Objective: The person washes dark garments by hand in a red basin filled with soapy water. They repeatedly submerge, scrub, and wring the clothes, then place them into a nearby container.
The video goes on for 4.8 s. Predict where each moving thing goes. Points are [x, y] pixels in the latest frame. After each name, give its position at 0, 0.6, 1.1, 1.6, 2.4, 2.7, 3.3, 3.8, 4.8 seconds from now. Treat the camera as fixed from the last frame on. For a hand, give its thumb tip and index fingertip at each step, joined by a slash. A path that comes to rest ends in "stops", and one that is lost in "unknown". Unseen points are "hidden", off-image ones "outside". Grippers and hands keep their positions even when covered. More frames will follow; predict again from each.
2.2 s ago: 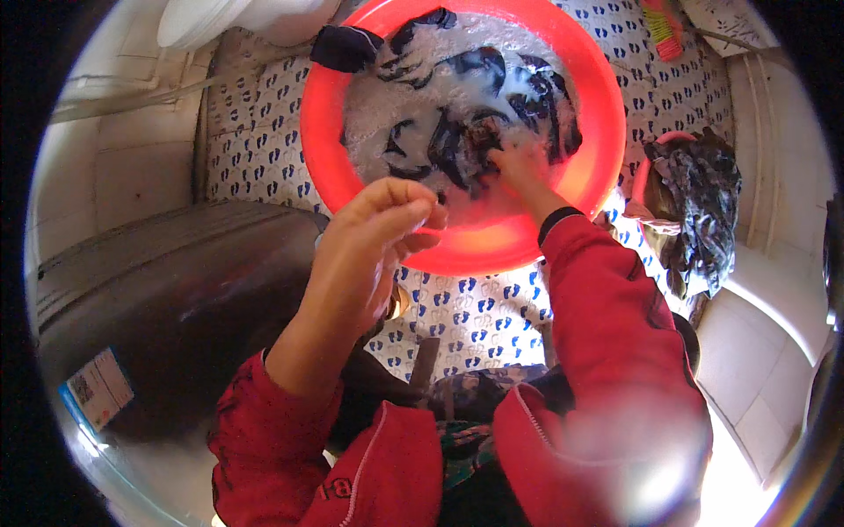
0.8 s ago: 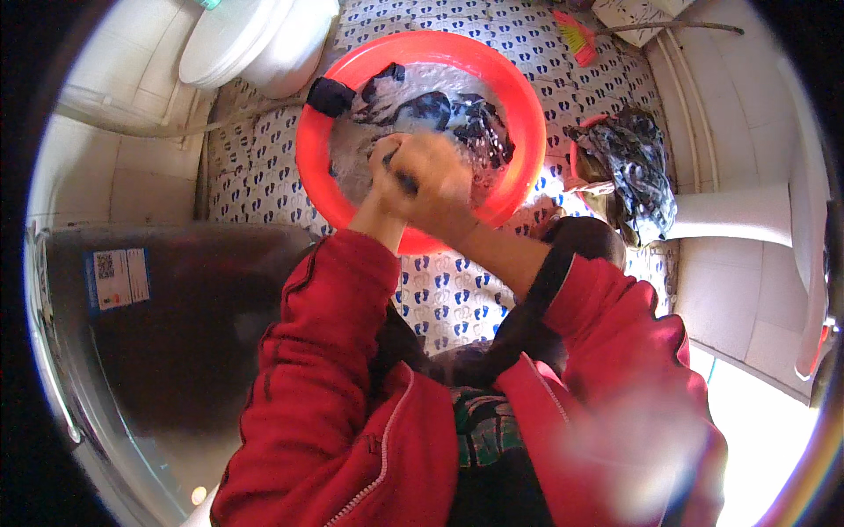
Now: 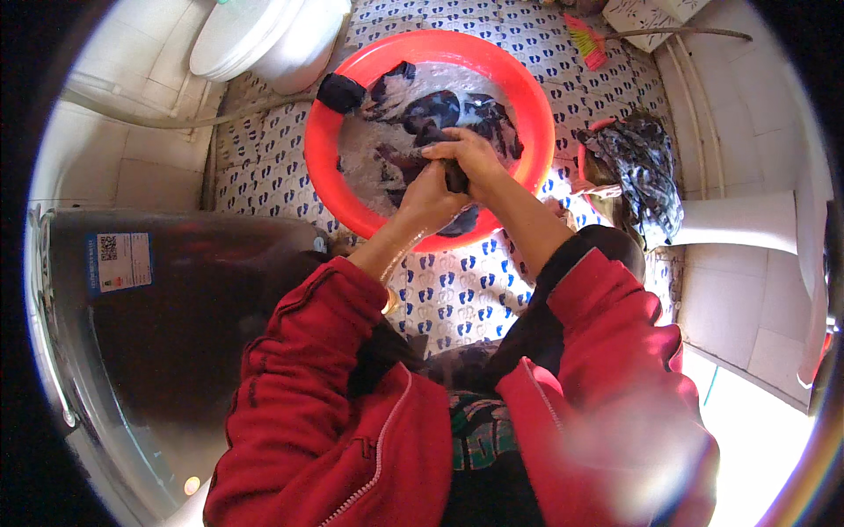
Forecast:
black garment with grey print: [446, 171] [406, 164] [431, 150] [439, 139] [461, 145] [442, 146] [446, 146] [465, 137] [421, 142]
left hand: [468, 190]/[457, 170] [378, 104]/[425, 103] [392, 122]/[419, 112] [411, 131]/[422, 135] [431, 135]/[429, 136] [408, 119]/[417, 118] [421, 127]/[423, 106] [431, 170]/[438, 152] [383, 104]/[416, 99]
right hand: [426, 149]/[431, 130] [429, 223]/[400, 190] [379, 202]/[366, 160] [436, 111]/[453, 104] [453, 108]/[461, 102] [431, 110]/[440, 88] [422, 123]/[409, 140] [505, 124]/[466, 86] [447, 171]/[434, 147]

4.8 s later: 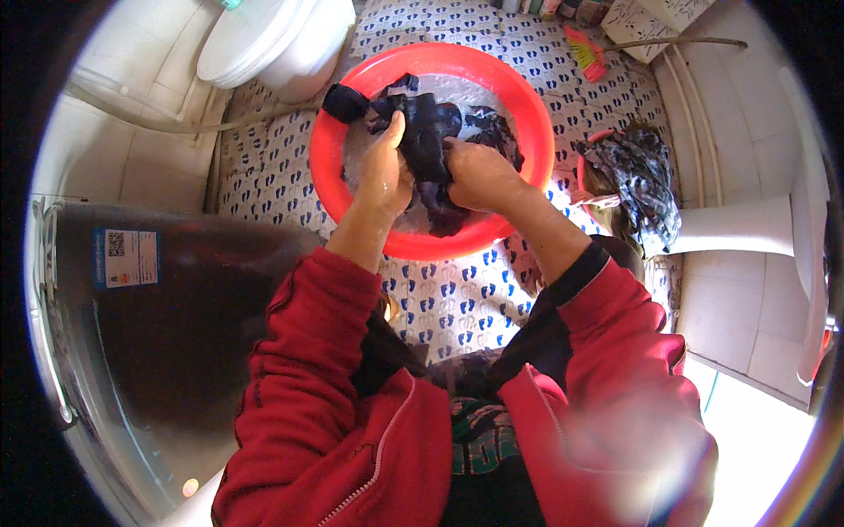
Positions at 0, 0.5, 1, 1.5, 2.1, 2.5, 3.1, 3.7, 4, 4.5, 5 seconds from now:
black garment with grey print: [429, 152] [448, 156] [419, 143] [446, 215] [453, 147] [446, 218] [427, 225] [441, 226] [442, 208] [473, 185] [441, 183]
left hand: [392, 113]/[424, 109] [444, 141]/[446, 126] [432, 145]/[452, 149] [438, 136]/[456, 133] [426, 128]/[452, 131] [464, 153]/[467, 143] [430, 137]/[446, 134] [425, 135]/[450, 138] [432, 129]/[453, 133] [485, 189]/[483, 181] [432, 144]/[448, 139]
right hand: [453, 180]/[441, 156] [437, 135]/[439, 109] [399, 156]/[401, 127] [422, 126]/[436, 123] [488, 73]/[481, 76] [421, 135]/[425, 121] [433, 127]/[439, 119] [433, 157]/[435, 151] [425, 138]/[429, 139] [449, 166]/[454, 152] [441, 144]/[447, 136]

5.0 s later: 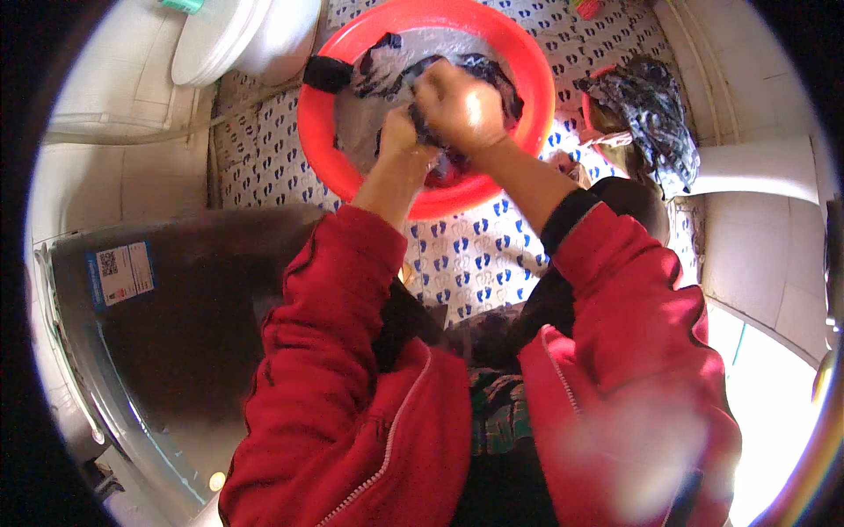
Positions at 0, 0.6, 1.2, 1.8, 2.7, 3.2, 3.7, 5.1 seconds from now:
black garment with grey print: [430, 134] [420, 132] [442, 138] [446, 149] [398, 110] [429, 101] [418, 102] [376, 108]
left hand: [415, 96]/[433, 88] [379, 130]/[398, 122] [384, 115]/[387, 114] [383, 118]/[389, 116] [385, 71]/[407, 65] [411, 74]/[430, 68] [400, 84]/[415, 78] [370, 90]/[390, 80]
right hand: [420, 93]/[427, 83] [364, 141]/[373, 131] [463, 129]/[461, 112] [464, 130]/[461, 129] [398, 106]/[391, 79] [404, 48]/[422, 42] [406, 53]/[420, 52] [348, 155]/[331, 141]

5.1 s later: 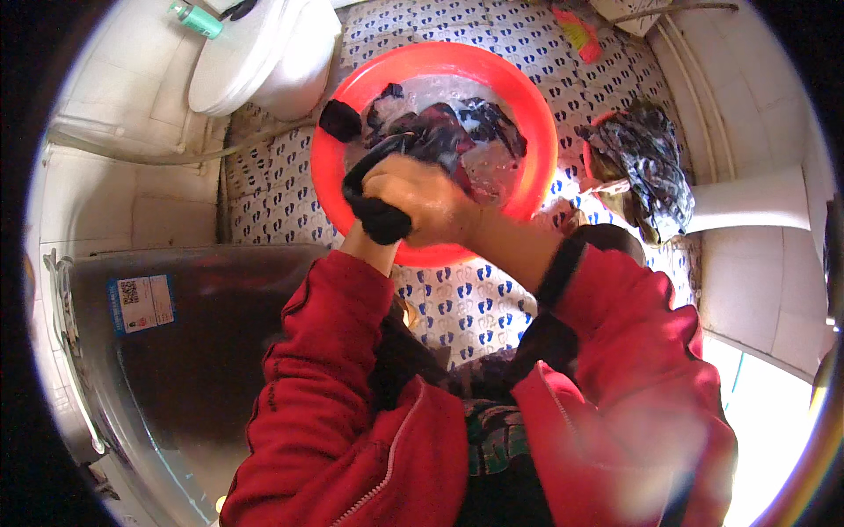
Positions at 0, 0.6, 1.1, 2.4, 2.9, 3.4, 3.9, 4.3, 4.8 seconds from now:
black garment with grey print: [402, 165] [436, 135] [441, 127] [432, 144] [451, 147] [465, 154] [448, 156] [449, 156] [460, 183]
left hand: [395, 144]/[414, 135] [419, 123]/[441, 117] [404, 120]/[432, 101] [396, 115]/[385, 102] [448, 149]/[442, 106] [450, 148]/[451, 114] [396, 132]/[424, 117] [422, 146]/[461, 150] [472, 189]/[460, 186]
right hand: [377, 210]/[364, 198] [438, 106]/[438, 97] [445, 89]/[441, 72] [461, 117]/[437, 123] [429, 132]/[409, 149] [430, 146]/[411, 166] [455, 172]/[412, 179] [449, 77]/[419, 86] [438, 153]/[446, 145]

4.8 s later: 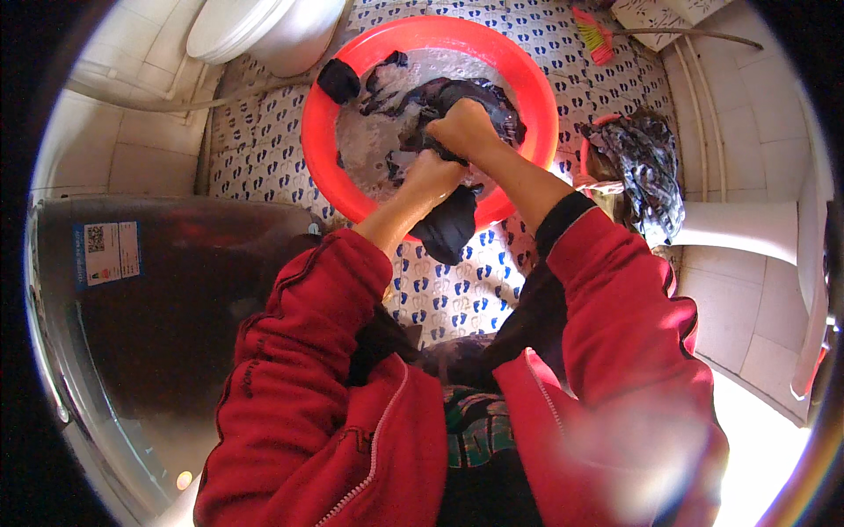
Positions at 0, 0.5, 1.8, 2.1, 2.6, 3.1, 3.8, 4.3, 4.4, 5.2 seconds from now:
black garment with grey print: [451, 158] [423, 133] [430, 125] [426, 127] [451, 127] [460, 136] [461, 144] [480, 175] [472, 175] [478, 186]
left hand: [463, 165]/[450, 162] [418, 113]/[442, 111] [392, 114]/[458, 115] [379, 110]/[465, 118] [395, 101]/[466, 105] [474, 147]/[486, 148] [477, 144]/[476, 129] [449, 156]/[496, 172] [441, 153]/[490, 168] [505, 224]/[498, 192]
right hand: [433, 124]/[442, 117] [476, 122]/[471, 108] [465, 56]/[445, 52] [524, 74]/[447, 61] [538, 68]/[468, 57] [458, 62]/[445, 63] [458, 82]/[464, 88] [550, 59]/[454, 52] [553, 57]/[456, 49] [455, 140]/[474, 135]

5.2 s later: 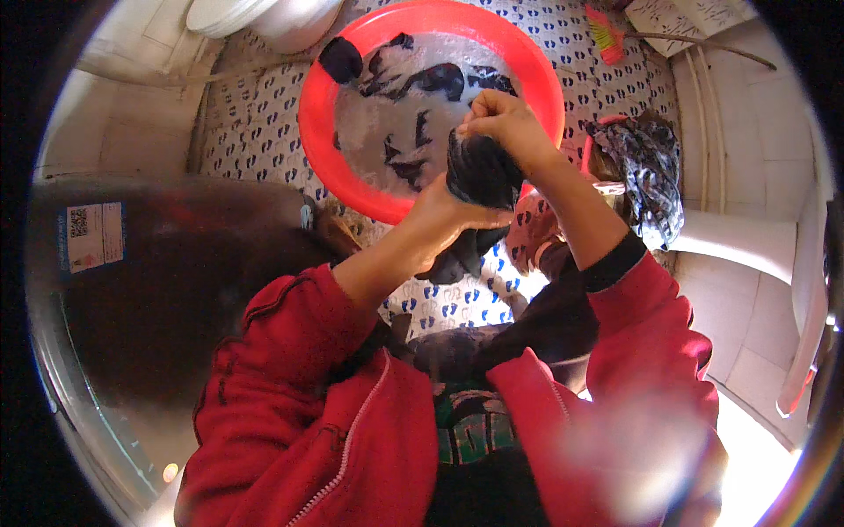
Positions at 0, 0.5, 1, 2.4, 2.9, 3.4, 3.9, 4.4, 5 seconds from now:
black garment with grey print: [480, 178] [458, 187] [475, 149] [474, 163] [541, 121] [716, 130] [644, 170] stops
dark wet garment: [409, 155] [409, 155] [409, 155] [409, 155] [409, 155] [409, 155] [409, 155] [409, 155] [449, 124]
left hand: [508, 220]/[501, 185] [479, 208]/[460, 181] [489, 181]/[466, 143] [431, 125]/[446, 90] [405, 120]/[414, 121] [451, 153]/[454, 157] [447, 227]/[450, 208] [400, 213]/[410, 184] [397, 225]/[410, 190]
right hand: [458, 128]/[479, 124] [438, 128]/[446, 122] [512, 94]/[519, 101] [529, 194]/[537, 121] [648, 67]/[662, 50] [713, 190]/[726, 167] [601, 180]/[600, 165] [418, 172]/[411, 159] [505, 144]/[502, 137]

